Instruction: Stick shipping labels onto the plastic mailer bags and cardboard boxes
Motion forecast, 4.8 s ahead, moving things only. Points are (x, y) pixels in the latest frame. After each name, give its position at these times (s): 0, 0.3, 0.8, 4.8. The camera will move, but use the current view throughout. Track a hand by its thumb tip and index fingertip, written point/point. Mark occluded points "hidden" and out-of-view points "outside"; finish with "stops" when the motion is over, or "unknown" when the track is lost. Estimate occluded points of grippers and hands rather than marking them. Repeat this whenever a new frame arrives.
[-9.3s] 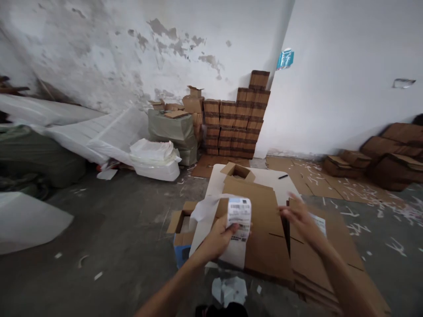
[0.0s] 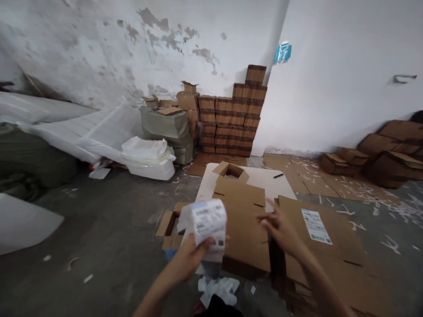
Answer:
strip of shipping labels: (205, 226) (194, 232) (189, 229) (198, 225)
white shipping label: (209, 225) (195, 227) (233, 225) hidden
left hand: (215, 241)/(217, 229) (199, 222)/(210, 222) (189, 217)/(193, 215) (202, 216)/(207, 215)
right hand: (270, 224)/(267, 206) (205, 247)/(195, 241) (237, 218)/(241, 208) (349, 236)/(347, 233)

